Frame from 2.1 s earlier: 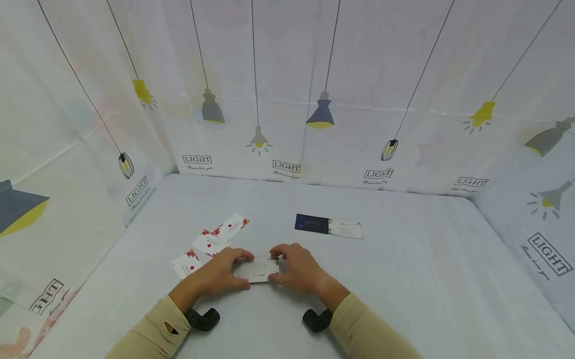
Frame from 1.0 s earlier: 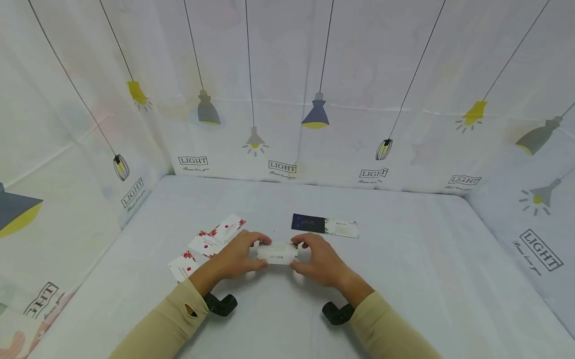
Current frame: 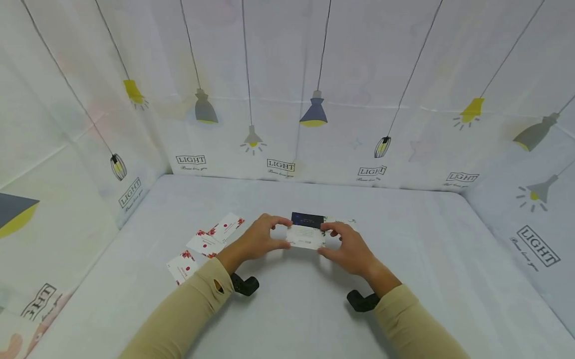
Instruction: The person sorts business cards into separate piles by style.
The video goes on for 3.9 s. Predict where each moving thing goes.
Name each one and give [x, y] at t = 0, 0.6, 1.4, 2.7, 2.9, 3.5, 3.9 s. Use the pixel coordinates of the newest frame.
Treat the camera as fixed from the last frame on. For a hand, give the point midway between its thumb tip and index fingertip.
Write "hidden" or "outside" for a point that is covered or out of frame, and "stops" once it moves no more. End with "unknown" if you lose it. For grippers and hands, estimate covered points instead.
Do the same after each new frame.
white card with leaf pattern: [305, 237] [319, 232] [332, 227] [341, 223] stops
left hand: [299, 234] [313, 228] [325, 224] [332, 222] stops
right hand: [325, 237] [340, 232] [351, 226] [357, 223] stops

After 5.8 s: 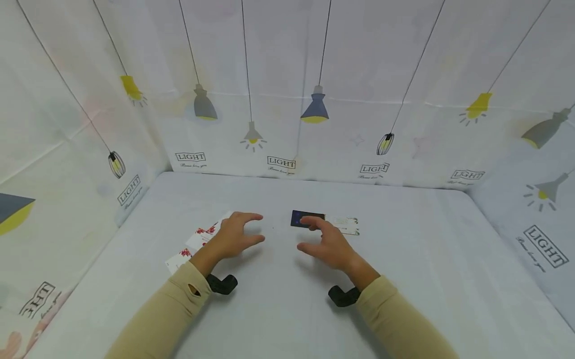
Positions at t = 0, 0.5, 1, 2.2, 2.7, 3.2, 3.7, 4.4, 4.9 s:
white card with red flowers: [218, 224] [218, 224] [225, 224] [228, 226] [237, 235] [246, 240] [247, 241] [256, 234] [263, 230]
left hand: [271, 226] [245, 225] [232, 224] [231, 226] [238, 233] [247, 238] [247, 238] [257, 232] [264, 227]
right hand: [306, 231] [290, 237] [274, 242] [267, 237] [265, 235] [265, 237] [266, 237] [275, 232] [282, 228]

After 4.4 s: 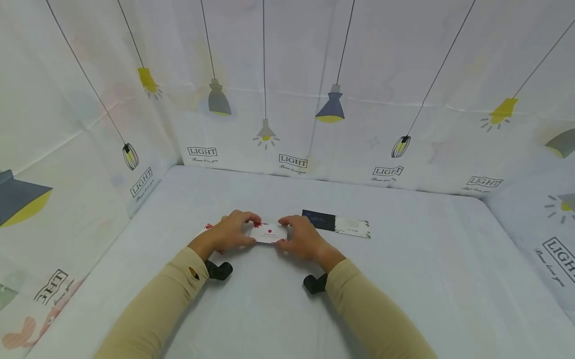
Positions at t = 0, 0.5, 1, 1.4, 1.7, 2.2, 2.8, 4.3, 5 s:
white card with red flowers: [268, 233] [275, 229] [282, 219] [284, 215] stops
left hand: [267, 231] [274, 226] [280, 216] [283, 212] [283, 211] [282, 210] [281, 209] [241, 226] [216, 229]
right hand: [285, 231] [292, 228] [299, 218] [301, 214] [301, 212] [301, 211] [300, 211] [276, 232] [244, 241]

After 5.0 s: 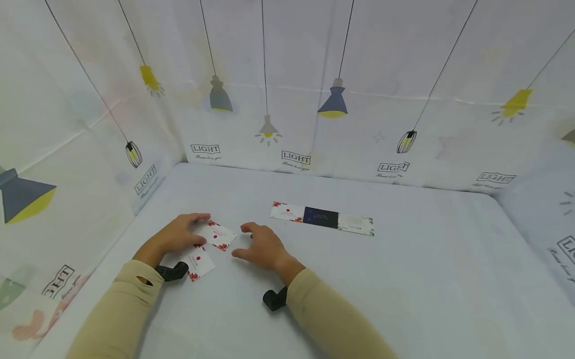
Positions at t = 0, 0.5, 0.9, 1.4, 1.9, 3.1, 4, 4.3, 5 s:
white card with red flowers: [217, 235] [219, 235] [223, 235] [229, 236] [231, 237] [243, 231] [275, 213] [281, 212] [285, 211]
left hand: [219, 227] [224, 227] [227, 228] [227, 230] [229, 231] [241, 226] [272, 211] [279, 211] [283, 208]
right hand: [246, 239] [242, 241] [244, 238] [251, 232] [253, 233] [265, 230] [295, 215] [301, 213] [305, 210]

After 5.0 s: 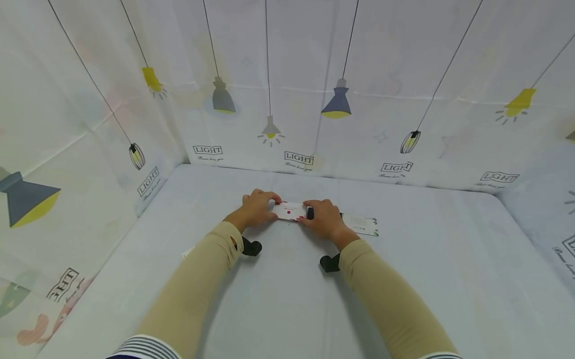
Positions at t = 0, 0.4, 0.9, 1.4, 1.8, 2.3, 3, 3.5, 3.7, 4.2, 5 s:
white card with red flowers: [187, 254] [187, 254] [187, 254] [187, 254] [187, 254] [187, 254] [187, 254] [187, 254] [187, 254] [193, 272] [206, 268]
left hand: [287, 209] [288, 209] [288, 210] [288, 210] [287, 211] [273, 215] [241, 231] [221, 239] [220, 242] [217, 247] [223, 249]

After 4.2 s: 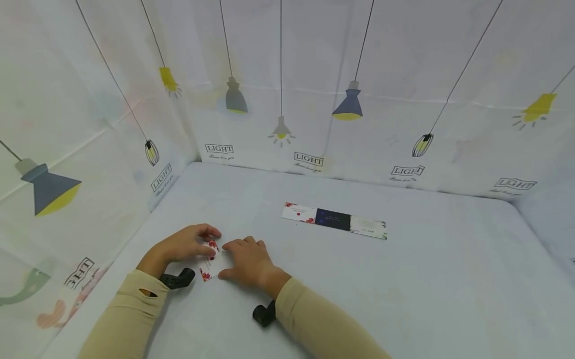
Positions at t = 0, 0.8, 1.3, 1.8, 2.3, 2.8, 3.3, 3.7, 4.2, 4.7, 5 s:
white card with red flowers: [209, 261] [221, 259] [224, 258] [223, 260] [226, 258] [233, 258] [247, 248] [257, 241] [272, 231] [283, 223] [288, 218]
left hand: [226, 243] [232, 246] [232, 245] [233, 246] [236, 248] [240, 247] [252, 238] [262, 230] [277, 223] [286, 216] [292, 213]
right hand: [229, 259] [257, 241] [251, 248] [252, 249] [254, 246] [259, 246] [270, 239] [280, 232] [294, 226] [304, 219] [310, 215]

